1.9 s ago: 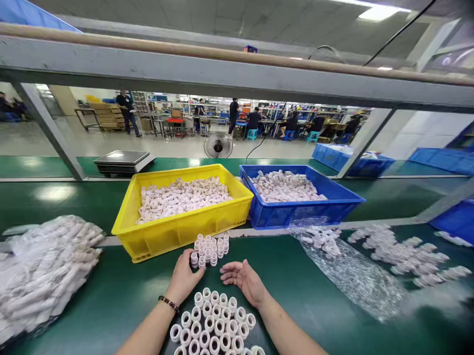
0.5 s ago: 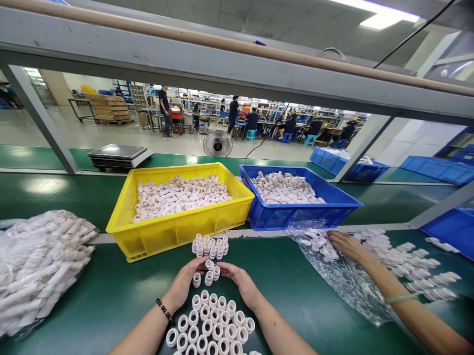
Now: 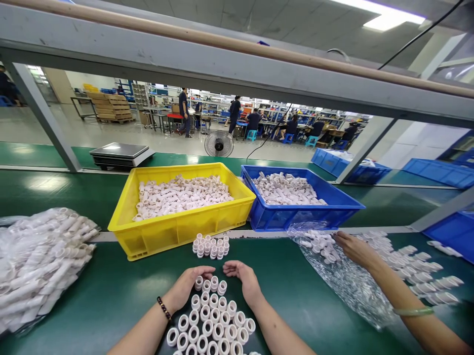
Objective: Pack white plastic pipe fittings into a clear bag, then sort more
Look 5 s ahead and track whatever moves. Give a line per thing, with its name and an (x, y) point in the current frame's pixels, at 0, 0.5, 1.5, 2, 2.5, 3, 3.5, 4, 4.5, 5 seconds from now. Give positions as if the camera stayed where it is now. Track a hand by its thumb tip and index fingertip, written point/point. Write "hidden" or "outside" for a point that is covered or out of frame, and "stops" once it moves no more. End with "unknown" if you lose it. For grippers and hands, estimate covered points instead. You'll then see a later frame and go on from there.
cluster of white pipe fittings: (211, 320) (211, 320) (211, 320) (211, 320) (211, 320) (210, 315) (210, 317) (209, 326) (209, 331) (209, 335)
left hand: (199, 265)/(214, 269) (193, 258)/(209, 255) (194, 258)/(210, 254) (195, 261)/(209, 252) (195, 261)/(210, 251) (196, 263)/(212, 257) (193, 261)/(211, 254) (195, 261)/(217, 263) (197, 266)/(221, 270) (197, 264)/(221, 272)
right hand: (241, 262)/(226, 265) (235, 252)/(226, 248) (240, 247)/(235, 241) (234, 245)/(229, 240) (229, 251)/(219, 249) (232, 251)/(214, 260) (229, 260)/(210, 262) (229, 261)/(206, 276) (229, 268)/(203, 288) (228, 272)/(202, 290)

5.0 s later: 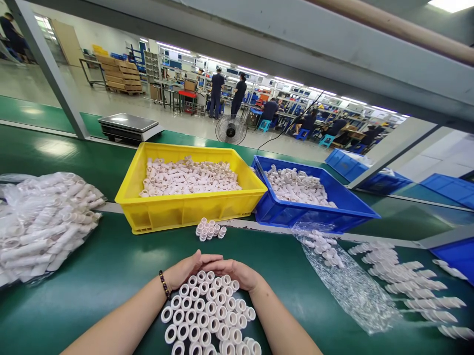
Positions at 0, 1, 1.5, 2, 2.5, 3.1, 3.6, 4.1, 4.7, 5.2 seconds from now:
clear plastic bag: hidden hidden (252, 220) (266, 220) (263, 224) (275, 250) (231, 259) (245, 279) (263, 336) outside
cluster of white pipe fittings: (208, 316) (212, 300) stops
left hand: (202, 248)/(224, 258) (201, 244)/(219, 253) (202, 245)/(220, 254) (202, 246)/(220, 256) (201, 246)/(220, 256) (233, 284)/(225, 235) (166, 271)/(182, 260) (173, 243)/(172, 234) (165, 272)/(165, 260) (63, 340)/(87, 332)
right hand: (234, 261)/(204, 272) (248, 226)/(250, 218) (254, 217)/(254, 212) (274, 246)/(270, 241) (257, 240)/(264, 232) (302, 281)/(276, 274) (285, 270)/(332, 234) (398, 307)/(375, 332) outside/(377, 263) unknown

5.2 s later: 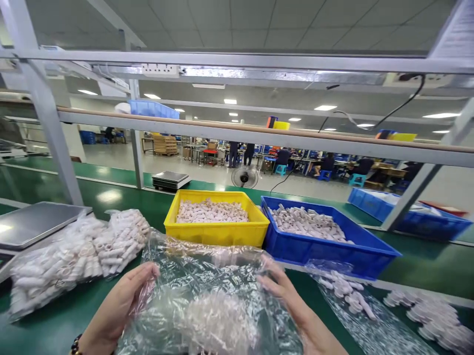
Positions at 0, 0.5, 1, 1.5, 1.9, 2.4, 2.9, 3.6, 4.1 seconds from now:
clear plastic bag: (211, 301) (128, 338) (109, 330) (112, 341) outside outside outside outside outside
right hand: (284, 341)/(263, 266) outside/(175, 304) outside/(133, 335) outside/(160, 308) (203, 354)/outside outside outside outside outside

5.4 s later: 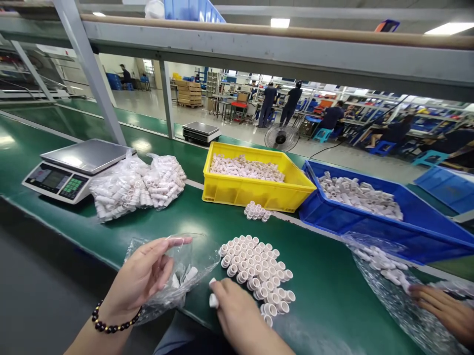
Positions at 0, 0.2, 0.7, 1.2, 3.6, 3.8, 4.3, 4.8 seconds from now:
clear plastic bag: (169, 276) (171, 275) (189, 274) (199, 280) (200, 282) (200, 282) (194, 281) (199, 279)
white pipe fitting: (214, 295) (219, 269) hidden hidden hidden hidden hidden hidden
white pipe fitting: hidden hidden hidden hidden (255, 287) (252, 287) (234, 297) hidden
left hand: (173, 241)/(190, 240) (184, 244)/(201, 243) (182, 243)/(195, 251) (198, 279)/(200, 283) (204, 306)/(215, 259) (204, 304)/(214, 260) (204, 302)/(214, 258) (193, 285)/(206, 251)
right hand: (224, 302)/(212, 289) (223, 280)/(213, 269) (228, 293)/(215, 266) (286, 334)/(272, 331) (267, 297)/(258, 292) (261, 296)/(255, 298) (251, 313)/(239, 303) (255, 284)/(246, 285)

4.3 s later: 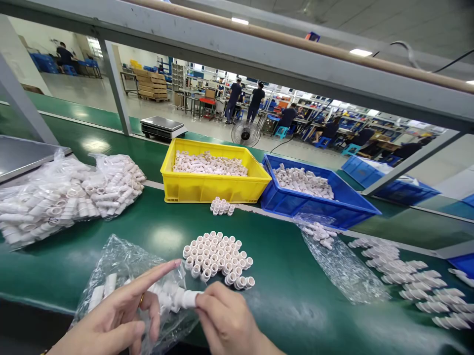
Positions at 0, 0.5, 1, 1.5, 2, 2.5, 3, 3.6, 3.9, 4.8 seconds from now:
clear plastic bag: (141, 294) (146, 291) (142, 291) (144, 290) (145, 290) (136, 291) (136, 290) (135, 290) (142, 287) (141, 284)
white pipe fitting: hidden (207, 275) (209, 287) hidden hidden hidden hidden hidden hidden hidden
white pipe fitting: hidden hidden hidden hidden hidden hidden (190, 263) (164, 284) hidden hidden
white pipe fitting: hidden hidden hidden hidden hidden hidden hidden hidden (192, 250) (157, 277)
left hand: (149, 316)/(169, 262) (133, 301)/(159, 257) (139, 304)/(164, 257) (127, 299)/(152, 254) (128, 299)/(153, 254) (129, 299)/(156, 252) (124, 295)/(151, 251) (130, 289)/(154, 246) (126, 285)/(148, 246) (127, 276)/(145, 242)
right hand: (206, 309)/(194, 303) (218, 277)/(210, 280) (227, 295)/(214, 293) (213, 268)/(202, 268) (217, 270)/(208, 274) (193, 284)/(177, 276) (201, 266)/(194, 269) (179, 290)/(166, 286) (199, 250)/(191, 250) (178, 275)/(168, 274)

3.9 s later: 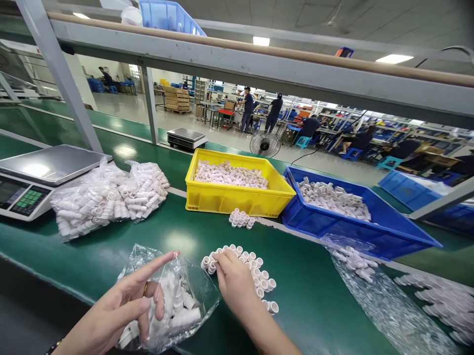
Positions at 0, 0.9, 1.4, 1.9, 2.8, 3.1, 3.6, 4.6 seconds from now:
white pipe fitting: (212, 264) (180, 289) hidden hidden hidden hidden hidden hidden
left hand: (154, 294)/(172, 255) (155, 284)/(170, 251) (155, 282)/(169, 249) (156, 283)/(171, 250) (157, 283)/(172, 251) (160, 283)/(175, 250) (159, 283)/(174, 251) (164, 287)/(179, 252)
right hand: (219, 264)/(211, 263) (200, 290)/(190, 287) (221, 260)/(215, 263) (228, 268)/(218, 266) (232, 273)/(229, 280) (239, 274)/(228, 273) (246, 268)/(238, 265) (243, 293)/(232, 291)

